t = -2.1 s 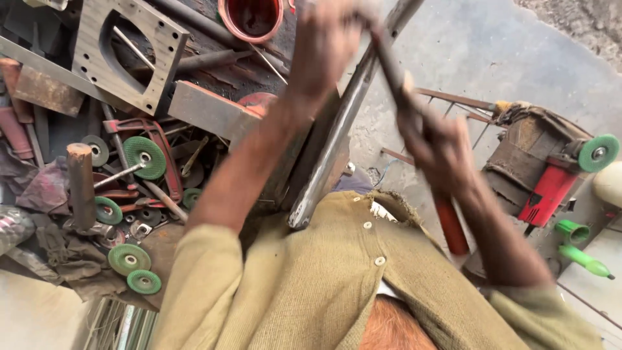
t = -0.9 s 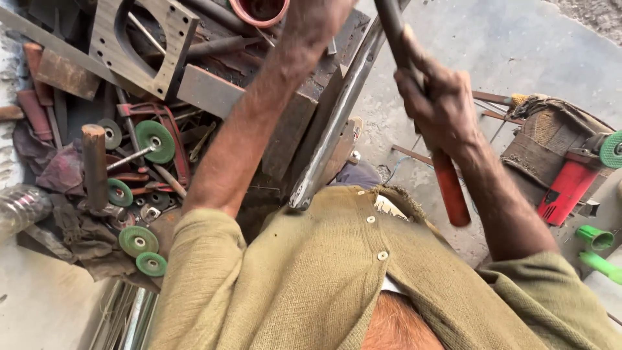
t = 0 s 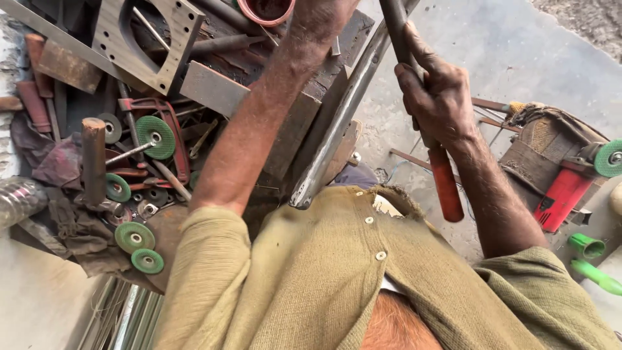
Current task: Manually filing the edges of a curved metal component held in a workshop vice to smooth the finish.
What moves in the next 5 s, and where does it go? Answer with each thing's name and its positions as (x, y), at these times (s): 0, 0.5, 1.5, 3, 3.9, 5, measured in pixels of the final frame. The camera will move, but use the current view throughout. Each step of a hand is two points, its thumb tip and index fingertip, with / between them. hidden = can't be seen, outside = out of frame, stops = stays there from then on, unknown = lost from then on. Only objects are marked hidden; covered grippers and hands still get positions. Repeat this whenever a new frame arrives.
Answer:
metal hand file with orange handle: (417, 92) (416, 121) (409, 124) (403, 135) (404, 123) (410, 170)
left hand: (359, 17)/(362, 16) (361, 11)/(358, 11) (333, 17)/(333, 27) (345, 47)/(342, 45) (326, 34)/(328, 34) (331, 72)/(331, 75)
right hand: (406, 79)/(405, 44) (399, 103)/(404, 63) (391, 105)/(393, 73) (386, 125)/(385, 93) (384, 105)/(387, 70) (386, 155)/(379, 124)

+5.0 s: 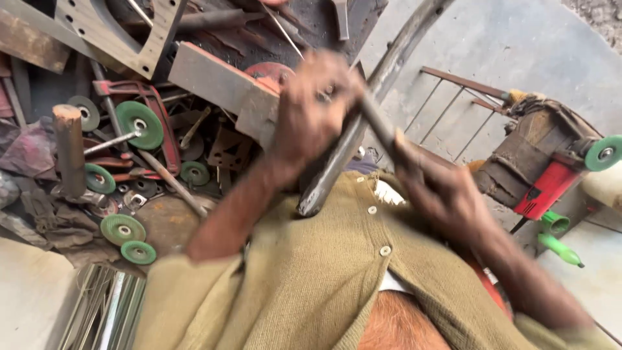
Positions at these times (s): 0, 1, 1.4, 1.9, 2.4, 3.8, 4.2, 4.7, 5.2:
metal hand file with orange handle: (432, 187) (427, 205) (417, 185) (415, 197) (414, 198) (406, 172) (407, 135) (410, 136) (414, 138)
left hand: (354, 76)/(354, 80) (356, 97)/(355, 94) (360, 74)/(353, 68) (358, 88)/(352, 87) (357, 92)/(349, 92) (351, 68)/(352, 61) (340, 19)/(332, 22) (327, 14)/(332, 18) (352, 14)/outside
right hand: (406, 166)/(400, 132) (406, 184)/(397, 152) (403, 162)/(402, 128) (399, 171)/(398, 140) (394, 173)/(388, 146) (393, 153)/(391, 128) (390, 125)/(393, 85) (396, 122)/(399, 85) (397, 120)/(404, 85)

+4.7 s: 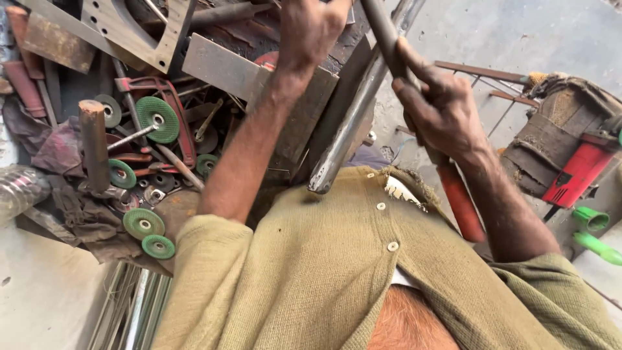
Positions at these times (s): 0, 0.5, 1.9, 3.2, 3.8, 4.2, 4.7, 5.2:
metal hand file with orange handle: (420, 112) (424, 112) (497, 138) (492, 159) (479, 140) (474, 136) (473, 144) (459, 208)
left hand: outside/(336, 1) outside (348, 184)/(356, 169) (411, 16)/(396, 9) (366, 116)/(391, 90) (356, 162)/(371, 135) (342, 200)/(350, 174) (346, 197)/(340, 190)
right hand: (405, 96)/(405, 60) (405, 96)/(410, 59) (491, 119)/(523, 93) (491, 144)/(517, 127) (475, 124)/(496, 102) (467, 115)/(485, 89) (468, 125)/(476, 106) (456, 199)/(452, 190)

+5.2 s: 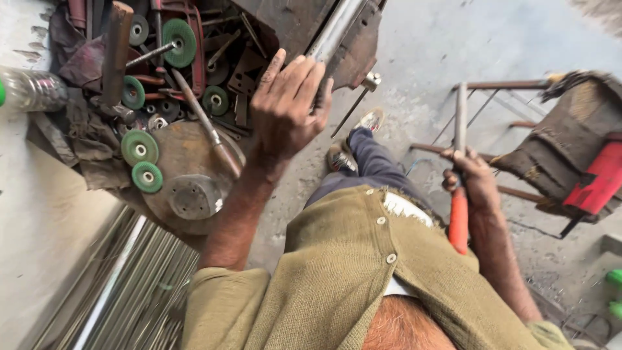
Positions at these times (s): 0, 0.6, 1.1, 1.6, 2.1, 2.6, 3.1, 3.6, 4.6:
metal hand file with orange handle: (460, 167) (469, 164) (497, 112) (516, 87) (504, 85) (514, 69) (513, 54) (504, 50) (486, 46)
left hand: (332, 85)/(327, 72) (348, 45)/(338, 10) outside outside (327, 52)/(301, 40) (338, 25)/(312, 19) outside outside (326, 58)/(306, 37)
right hand: (457, 154)/(454, 148) (462, 146)/(459, 137) (497, 94)/(489, 85) (498, 72)/(488, 75) (492, 68)/(478, 65) (503, 59)/(490, 56) (505, 38)/(491, 38) (496, 28)/(482, 31) (472, 30)/(462, 33)

